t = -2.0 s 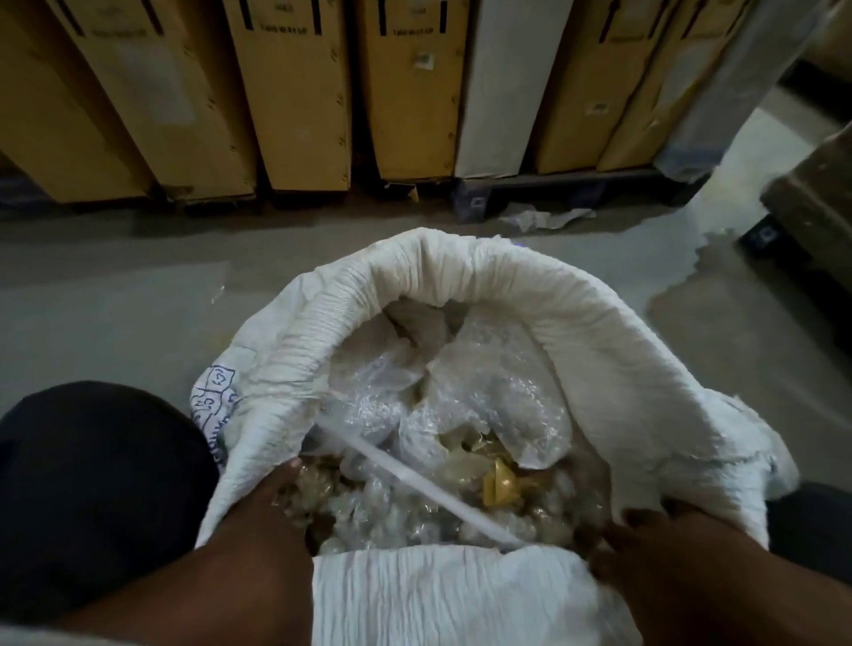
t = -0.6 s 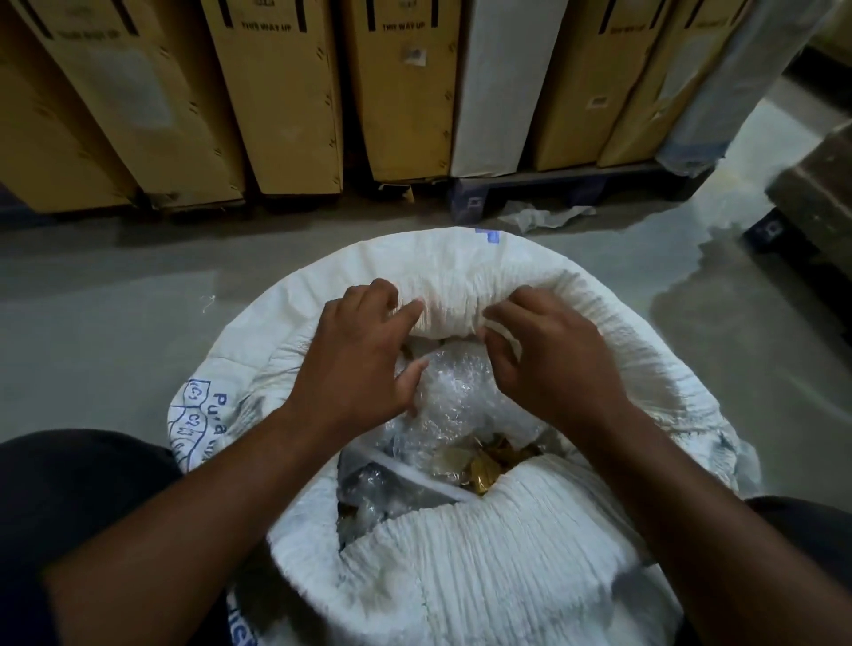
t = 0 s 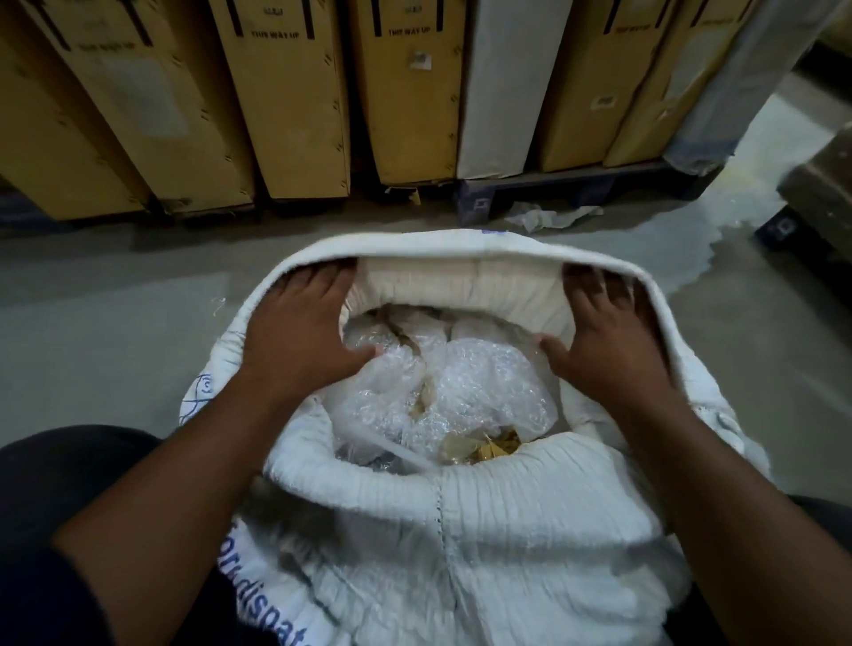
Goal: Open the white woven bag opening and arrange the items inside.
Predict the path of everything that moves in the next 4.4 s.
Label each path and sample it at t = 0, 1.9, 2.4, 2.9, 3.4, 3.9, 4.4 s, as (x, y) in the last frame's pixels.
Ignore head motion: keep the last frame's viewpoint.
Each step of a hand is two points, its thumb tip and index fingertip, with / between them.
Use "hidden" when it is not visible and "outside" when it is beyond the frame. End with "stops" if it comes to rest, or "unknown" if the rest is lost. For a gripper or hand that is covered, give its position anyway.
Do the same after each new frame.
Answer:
white woven sack: (466, 453) hidden (468, 540) (458, 473) (446, 402) (452, 416) (462, 402)

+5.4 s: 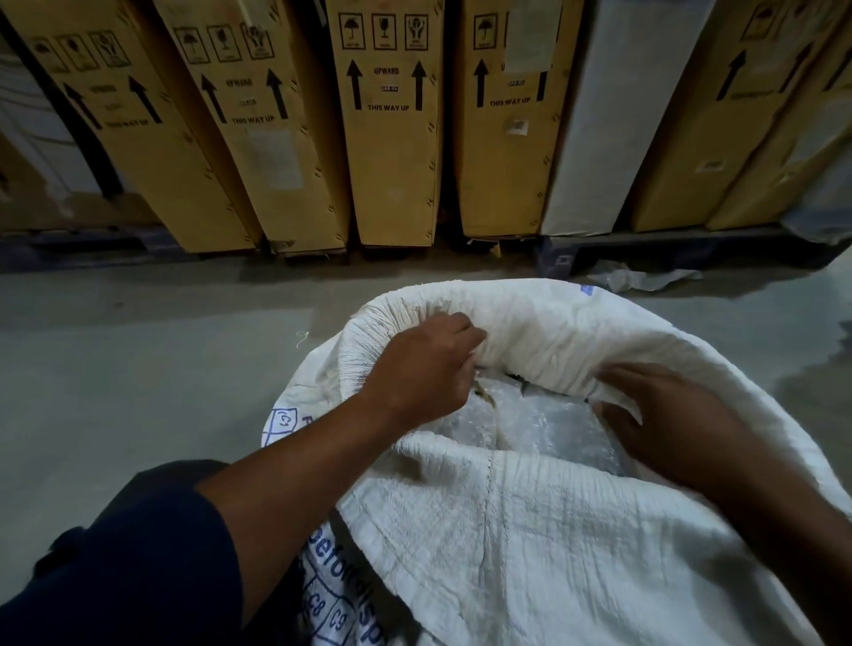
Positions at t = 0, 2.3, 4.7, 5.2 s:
white woven sack: (539, 480) (542, 583) hidden hidden
left hand: (470, 358)/(479, 336) outside unknown
right hand: (600, 406)/(598, 371) outside unknown

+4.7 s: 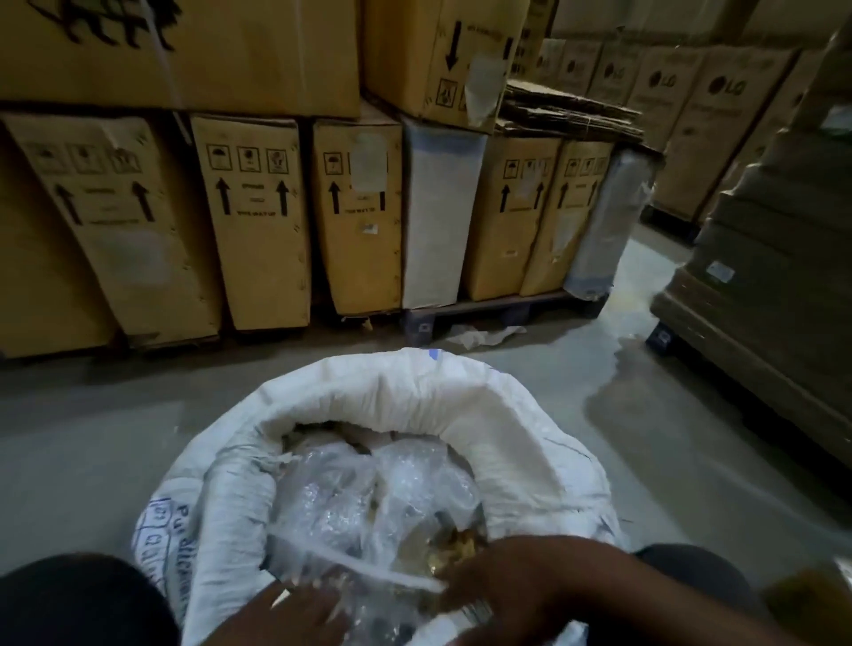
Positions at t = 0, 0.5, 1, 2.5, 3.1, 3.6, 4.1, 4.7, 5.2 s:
white woven sack: hidden hidden (388, 508) (381, 463) (392, 483) (407, 504) (410, 517) (392, 507) (398, 501)

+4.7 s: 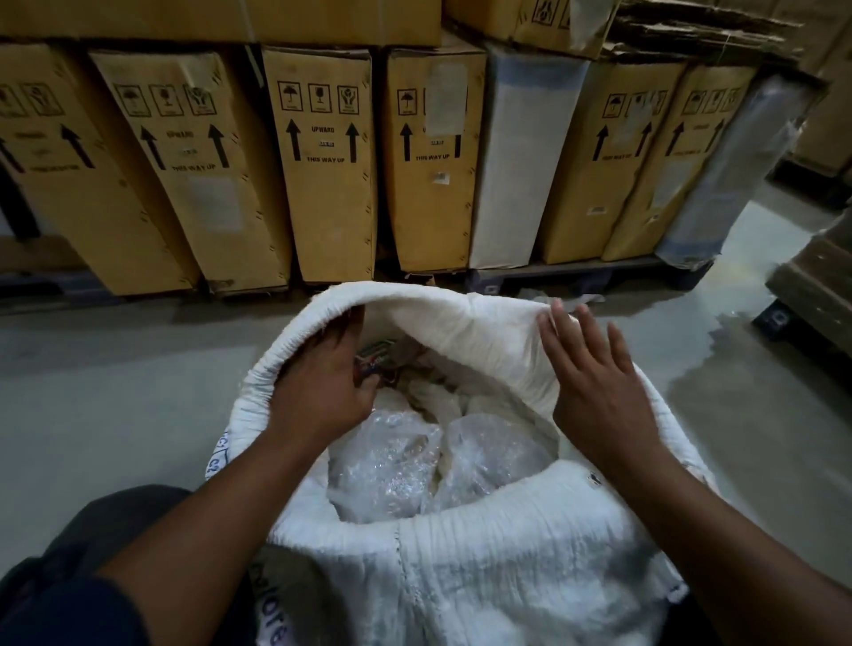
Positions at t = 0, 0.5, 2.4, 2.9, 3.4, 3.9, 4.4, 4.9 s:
white woven sack: (459, 486) (465, 480) (481, 514) (467, 523) (459, 490) (459, 495) hidden hidden
left hand: (380, 378)/(353, 297) (391, 400)/(374, 317) outside (386, 445)/(374, 347) (380, 444)/(358, 394) (382, 595)/(396, 464) unknown
right hand: (576, 385)/(554, 314) (511, 408)/(500, 341) unknown

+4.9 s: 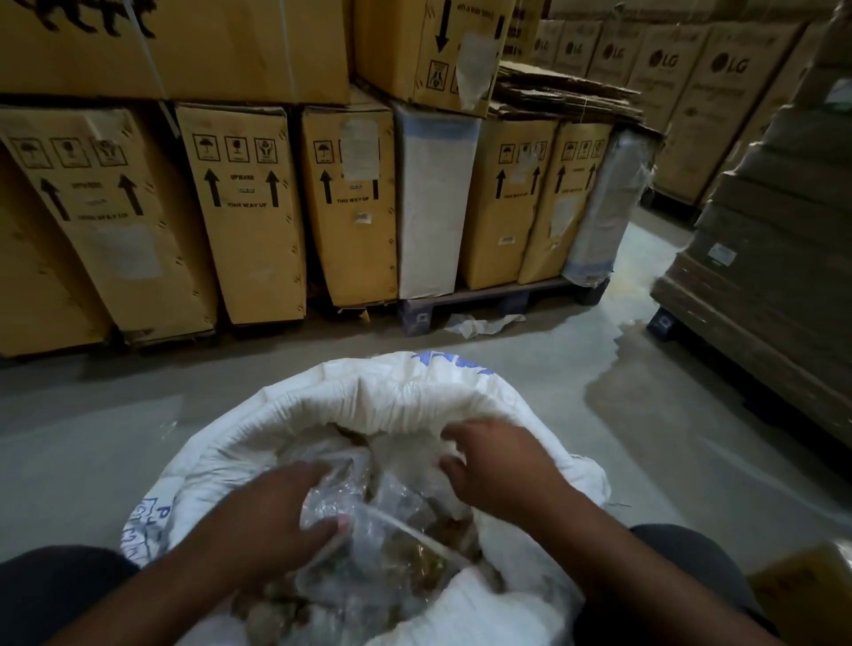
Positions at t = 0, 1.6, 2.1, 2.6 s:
white woven sack: hidden (378, 511) (382, 530) (381, 534)

